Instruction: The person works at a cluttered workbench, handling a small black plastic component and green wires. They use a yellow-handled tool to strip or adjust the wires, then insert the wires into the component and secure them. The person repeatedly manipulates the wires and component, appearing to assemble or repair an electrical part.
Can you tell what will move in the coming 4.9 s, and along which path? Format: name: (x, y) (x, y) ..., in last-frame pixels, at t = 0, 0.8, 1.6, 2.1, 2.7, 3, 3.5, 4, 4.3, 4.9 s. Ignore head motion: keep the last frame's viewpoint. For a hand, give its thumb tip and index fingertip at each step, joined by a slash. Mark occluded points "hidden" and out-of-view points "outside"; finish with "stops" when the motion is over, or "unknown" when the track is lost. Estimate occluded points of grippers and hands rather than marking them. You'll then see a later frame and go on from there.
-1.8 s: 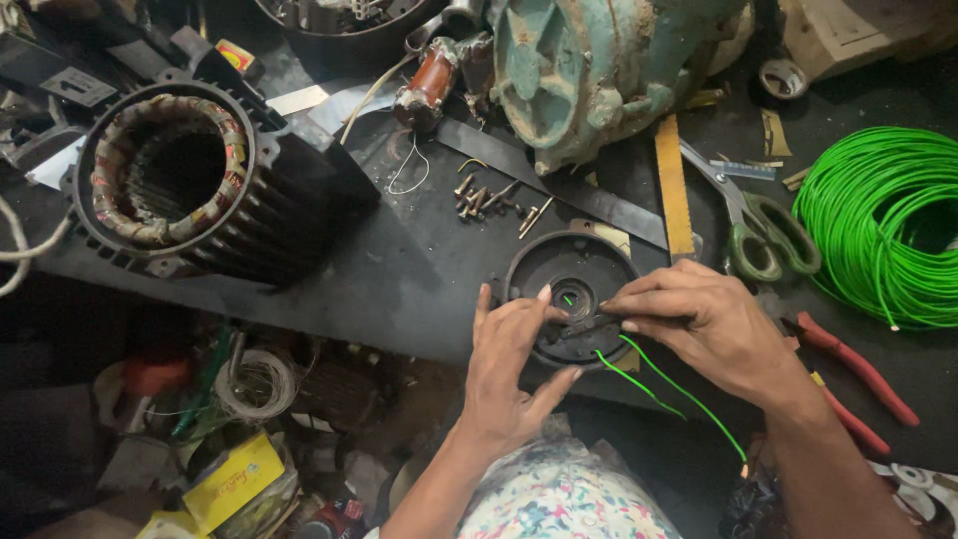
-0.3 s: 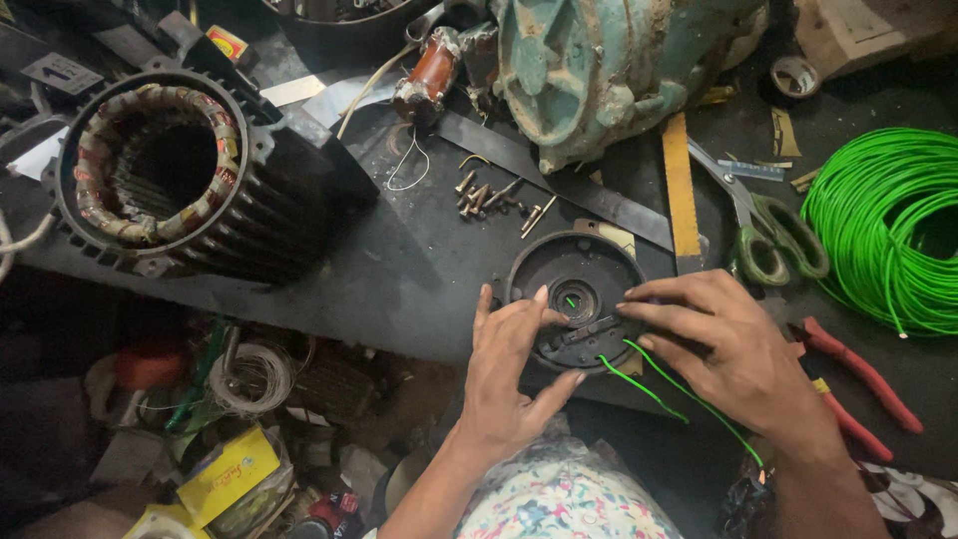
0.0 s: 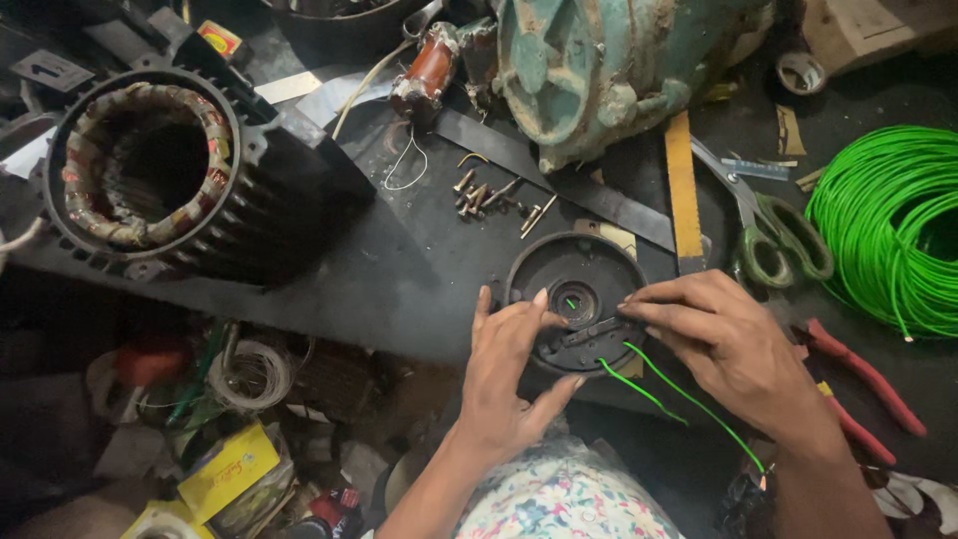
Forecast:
black plastic switch plate with green wires: (588, 343) (584, 349) (584, 350) (589, 335) (545, 337) (545, 445) outside outside outside outside
left hand: (577, 381)/(542, 293) (580, 382)/(560, 279) (574, 376)/(558, 276) (573, 363)/(565, 276) (516, 359)/(477, 262) (515, 433)/(489, 345) (543, 538)/(527, 495) outside outside outside/(549, 488)
right hand: (651, 340)/(628, 309) (647, 351)/(626, 321) (641, 354)/(628, 323) (637, 330)/(628, 301) (611, 372)/(601, 323) (593, 485)/(591, 469) outside outside outside outside

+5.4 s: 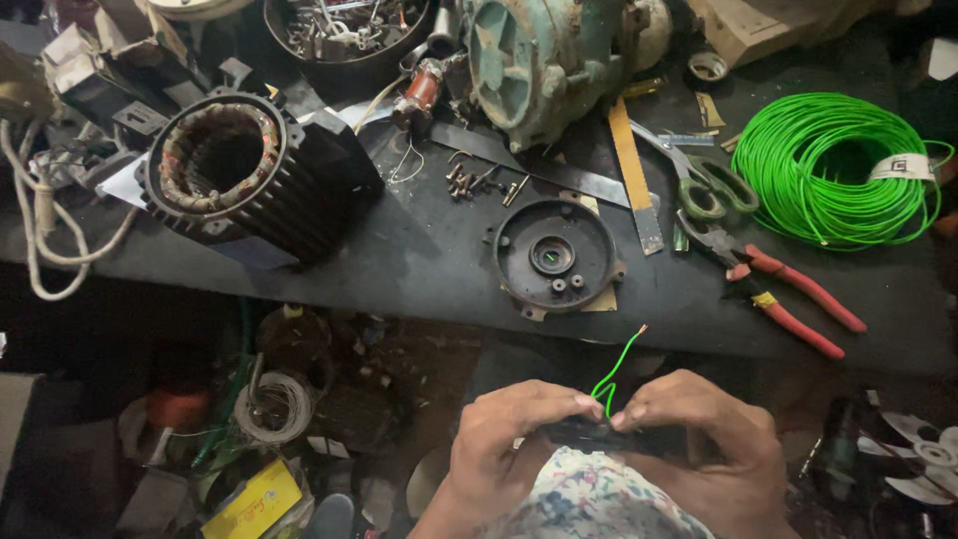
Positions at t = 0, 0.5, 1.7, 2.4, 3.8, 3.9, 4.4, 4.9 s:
black plastic switch plate with green wires: (593, 434) (601, 440) (589, 415) (579, 415) (560, 406) (562, 404) (569, 401) (574, 420)
left hand: (568, 435)/(583, 405) (576, 439)/(594, 412) (565, 426)/(583, 367) (568, 423)/(574, 349) (559, 417)/(560, 334) (553, 420)/(547, 334) (533, 395)/(543, 329) (537, 387)/(543, 325)
right hand: (613, 467)/(636, 420) (623, 464)/(639, 426) (604, 458)/(620, 403) (564, 436)/(583, 350) (576, 434)/(577, 413) (582, 437)/(582, 410) (575, 449)/(566, 419) (579, 436)/(575, 407)

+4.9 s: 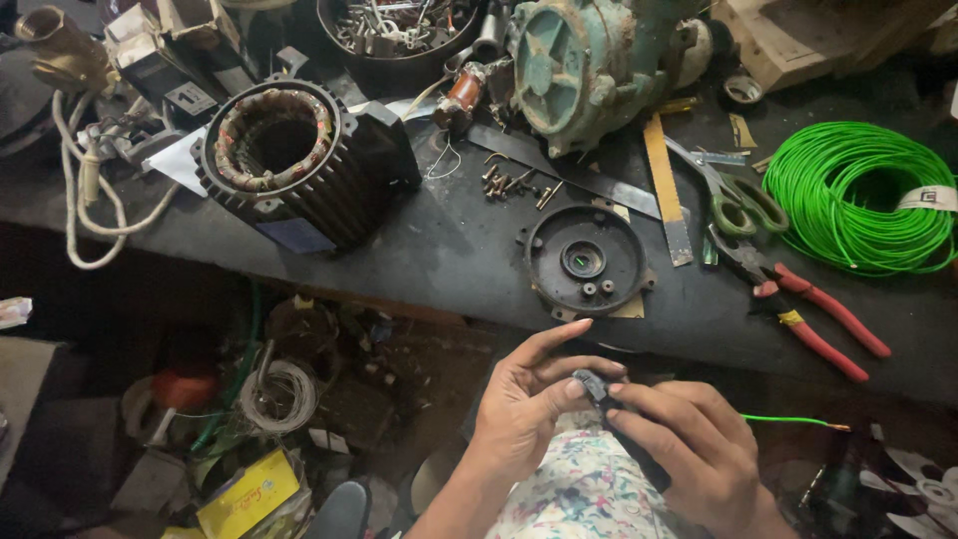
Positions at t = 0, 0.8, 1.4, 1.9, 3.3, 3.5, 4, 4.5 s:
black plastic switch plate with green wires: (614, 419) (629, 439) (624, 436) (625, 437) (590, 294) stops
left hand: (579, 384)/(584, 324) (583, 384)/(590, 323) (578, 382)/(584, 313) (578, 384)/(578, 317) (574, 319)/(562, 256) (585, 326)/(570, 256) (582, 314)/(564, 245) (592, 322)/(562, 247)
right hand: (617, 436)/(617, 406) (612, 441)/(631, 426) (617, 435)/(650, 416) (614, 433)/(641, 415) (617, 294)/(609, 276) (612, 293)/(606, 274) (608, 291)/(603, 273) (617, 292)/(608, 272)

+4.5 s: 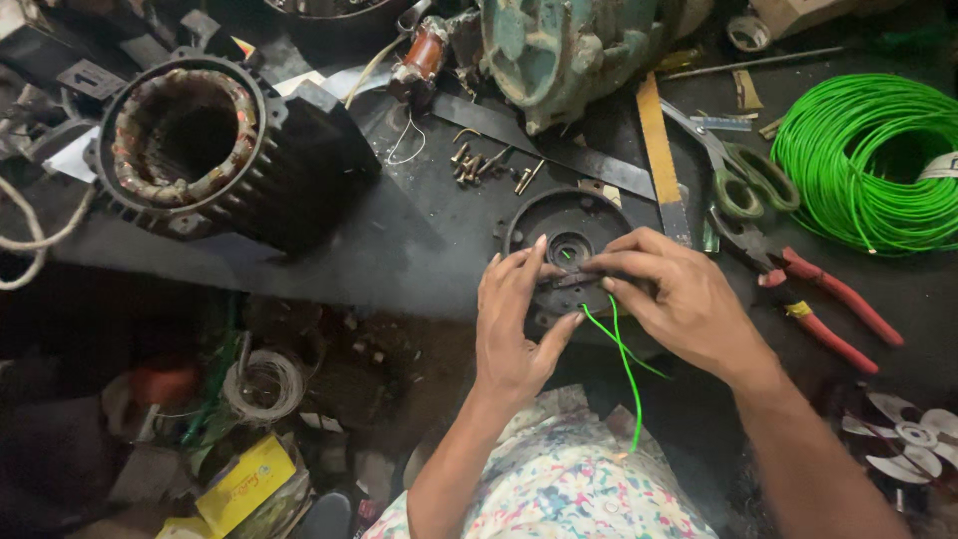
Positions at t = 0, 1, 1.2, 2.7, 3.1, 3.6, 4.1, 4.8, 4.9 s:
black plastic switch plate with green wires: (578, 292) (581, 288) (582, 287) (579, 287) (576, 272) (642, 245) (601, 333) (599, 414) (602, 414)
left hand: (578, 319)/(539, 239) (575, 319)/(527, 242) (576, 319)/(526, 246) (572, 318)/(527, 249) (558, 307)/(520, 229) (547, 305)/(504, 227) (581, 355)/(556, 281) (575, 427)/(584, 406) (579, 433)/(590, 409)
right hand: (606, 285)/(595, 263) (630, 290)/(611, 260) (627, 289)/(614, 259) (629, 295)/(612, 260) (623, 271)/(613, 238) (698, 242)/(693, 222) (663, 338)/(662, 315) (644, 439)/(668, 424) (641, 441)/(663, 418)

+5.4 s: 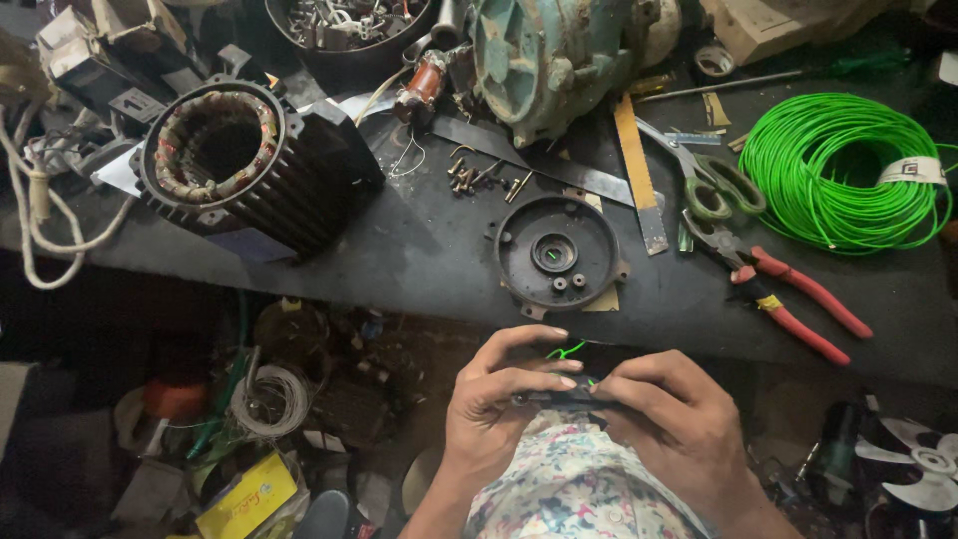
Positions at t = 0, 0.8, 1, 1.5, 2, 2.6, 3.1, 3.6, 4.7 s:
black plastic switch plate with green wires: (570, 394) (581, 395) (587, 404) (591, 416) (582, 412) (572, 417) (566, 407) stops
left hand: (553, 411)/(566, 385) (571, 416)/(578, 320) (573, 416)/(585, 327) (576, 427)/(589, 340) (612, 434)/(573, 323) (588, 425)/(577, 325) (581, 415)/(572, 317) (581, 405)/(575, 314) (579, 405)/(577, 315)
right hand: (602, 421)/(603, 386) (618, 377)/(630, 352) (613, 393)/(625, 365) (615, 411)/(625, 383) (608, 416)/(617, 384) (616, 405)/(612, 378) (612, 406)/(608, 379) (605, 395)/(612, 374) (605, 396)/(605, 372)

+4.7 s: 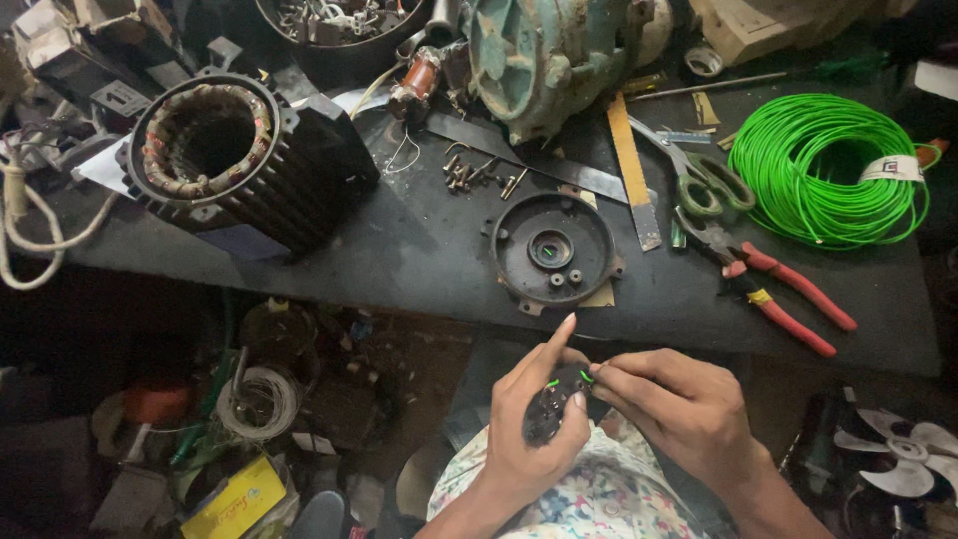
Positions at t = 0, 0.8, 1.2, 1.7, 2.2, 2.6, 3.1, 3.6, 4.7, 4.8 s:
black plastic switch plate with green wires: (557, 403) (581, 418) (584, 418) (581, 418) (581, 421) (590, 424) (595, 421) (602, 421) (586, 409) (585, 408)
left hand: (576, 402)/(572, 313) (604, 424)/(588, 325) (607, 423)/(592, 318) (604, 421)/(592, 324) (596, 429)/(586, 326) (607, 430)/(598, 331) (611, 428)/(591, 325) (616, 425)/(594, 326) (601, 416)/(573, 312) (599, 415)/(574, 311)
right hand: (600, 393)/(600, 369) (631, 381)/(631, 363) (632, 414)/(629, 376) (627, 409)/(628, 376) (625, 410)/(626, 377) (626, 407)/(632, 384) (636, 407)/(626, 380) (637, 404)/(641, 383) (631, 408)/(631, 377) (628, 405)/(631, 376)

